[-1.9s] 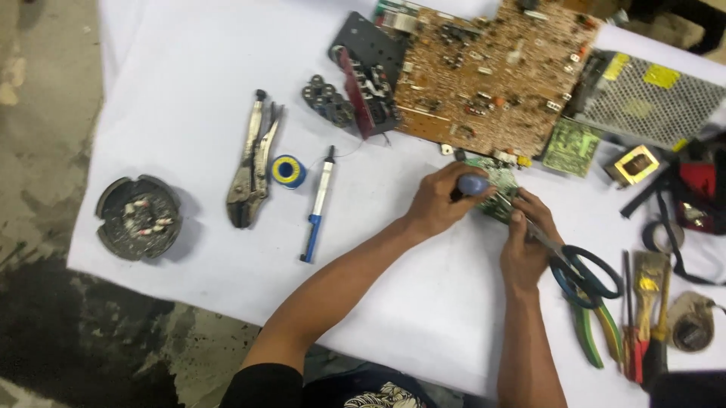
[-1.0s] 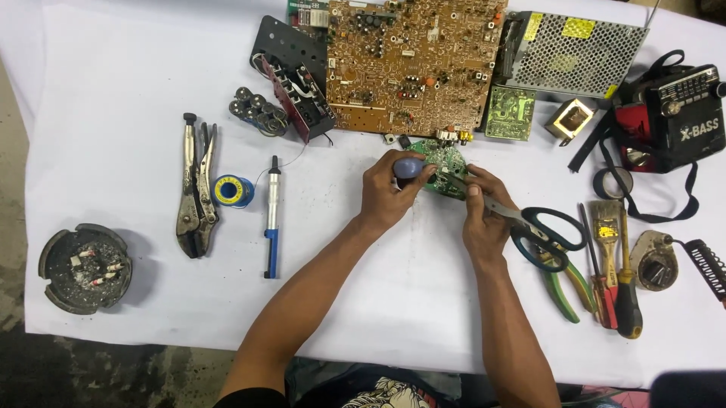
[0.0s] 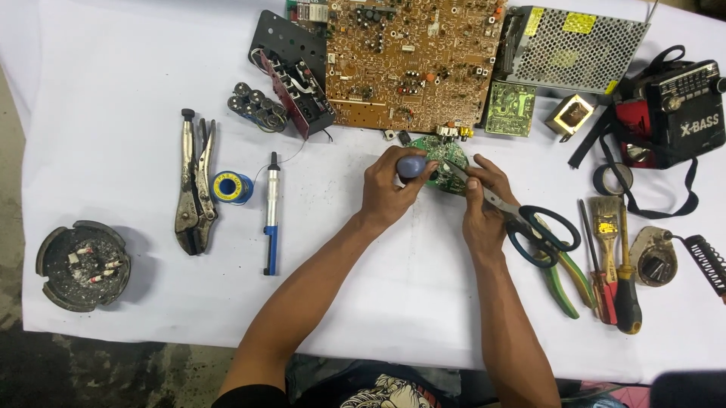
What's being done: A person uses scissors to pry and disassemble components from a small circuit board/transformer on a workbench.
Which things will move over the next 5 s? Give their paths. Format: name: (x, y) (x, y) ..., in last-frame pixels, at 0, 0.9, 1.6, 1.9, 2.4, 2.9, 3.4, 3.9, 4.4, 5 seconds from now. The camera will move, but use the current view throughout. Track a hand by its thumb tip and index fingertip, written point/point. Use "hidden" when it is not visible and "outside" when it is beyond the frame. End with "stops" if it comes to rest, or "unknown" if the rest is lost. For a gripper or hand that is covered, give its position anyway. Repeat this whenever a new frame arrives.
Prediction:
small green circuit board: (441, 164) (443, 164) (445, 163) (444, 164) (441, 164) (441, 193) (426, 181) stops
black-handled scissors: (512, 212) (515, 215) (522, 214) (517, 222) (481, 194) (466, 232) (448, 238) (517, 246) (471, 267) (471, 264)
stubby blue screwdriver: (412, 167) (422, 178) (424, 180) (403, 173) (382, 183) (368, 184) (366, 188) (379, 194) (397, 215) (399, 201)
left hand: (434, 161)/(423, 153) (445, 181)/(437, 167) (446, 184)/(440, 169) (427, 167)/(420, 160) (399, 177)/(394, 167) (387, 178)/(378, 168) (387, 180)/(377, 170) (400, 195)/(390, 184) (422, 228)/(414, 202) (417, 213)/(414, 189)
right hand: (472, 176)/(469, 168) (483, 175)/(478, 171) (485, 178)/(479, 173) (504, 182)/(494, 164) (447, 169)/(465, 153) (457, 207)/(465, 195) (435, 198)/(438, 201) (492, 196)/(492, 175) (432, 221)/(426, 214) (430, 215)/(429, 205)

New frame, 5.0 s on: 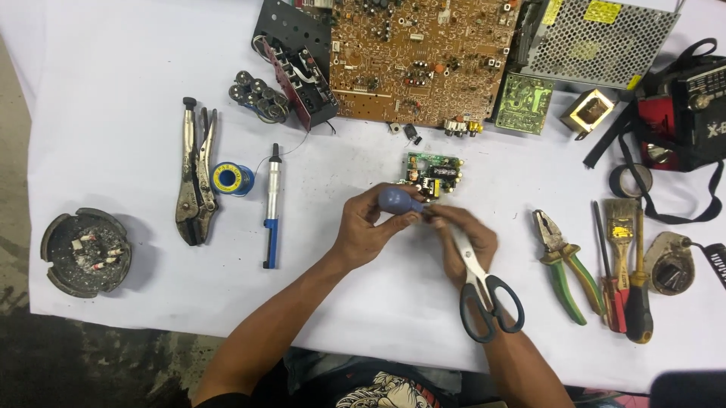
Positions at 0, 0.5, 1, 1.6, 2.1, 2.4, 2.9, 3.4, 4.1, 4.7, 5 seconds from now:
black-handled scissors: (473, 270) (461, 235) (459, 230) (506, 243) (606, 262) (604, 269) (609, 284) (603, 269) (596, 250) stops
stubby blue screwdriver: (400, 202) (401, 211) (373, 180) (380, 189) (353, 199) (339, 196) (311, 196) (306, 195) (305, 210) stops
left hand: (419, 215)/(416, 191) (413, 215)/(411, 192) (396, 185)/(388, 166) (397, 191)/(384, 174) (354, 202)/(362, 182) (334, 202)/(343, 185) (303, 196)/(311, 180) (297, 209)/(304, 197) (430, 205)/(418, 154) (422, 204)/(418, 156) (414, 180)/(415, 152)
right hand: (433, 218)/(432, 207) (438, 200)/(452, 179) (437, 200)/(453, 179) (476, 211)/(496, 182) (623, 233)/(596, 213) (601, 239)/(577, 221) (600, 238)/(579, 194) (573, 230)/(565, 194) (445, 190)/(465, 165) (466, 177)/(467, 170) (465, 174)/(467, 170)

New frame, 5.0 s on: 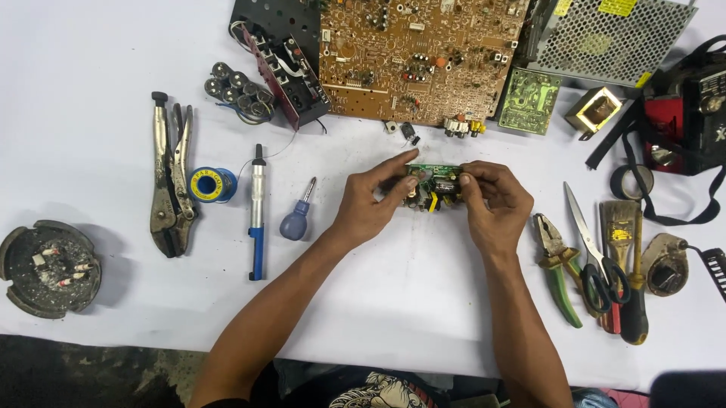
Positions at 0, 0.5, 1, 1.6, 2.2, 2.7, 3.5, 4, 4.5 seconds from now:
small green circuit board: (432, 187) (430, 186) (429, 187) (432, 186) (428, 181) (430, 182) (430, 183) (429, 181) (429, 172)
left hand: (412, 184)/(414, 153) (412, 176)/(421, 155) (411, 173)/(422, 157) (413, 170)/(425, 158) (409, 167)/(421, 151) (410, 175)/(411, 160) (410, 181)/(412, 162) (412, 187)/(408, 154) (409, 181)/(402, 146)
right hand: (466, 175)/(468, 171) (464, 171)/(467, 173) (460, 173)/(463, 169) (464, 175)/(464, 169) (458, 169)/(460, 160) (464, 174)/(466, 167) (462, 169)/(463, 164) (465, 171)/(464, 163) (454, 186)/(464, 157)

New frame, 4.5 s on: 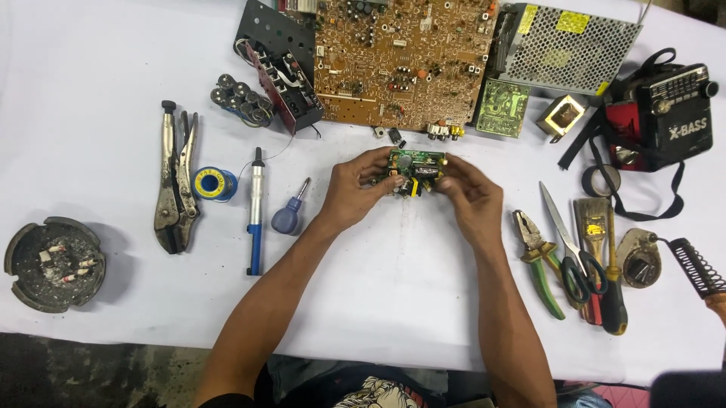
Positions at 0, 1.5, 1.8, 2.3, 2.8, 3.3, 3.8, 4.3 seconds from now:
left hand: (398, 179)/(390, 149) (400, 177)/(393, 142) (401, 178)/(397, 143) (401, 180)/(398, 141) (398, 177)/(396, 141) (398, 176)/(398, 138) (394, 186)/(398, 148) (389, 182)/(390, 168)
right hand: (438, 182)/(446, 156) (442, 175)/(449, 150) (441, 175)/(448, 152) (410, 185)/(408, 172) (409, 190)/(411, 167) (417, 188)/(418, 173) (418, 188)/(421, 173) (406, 176)/(406, 173)

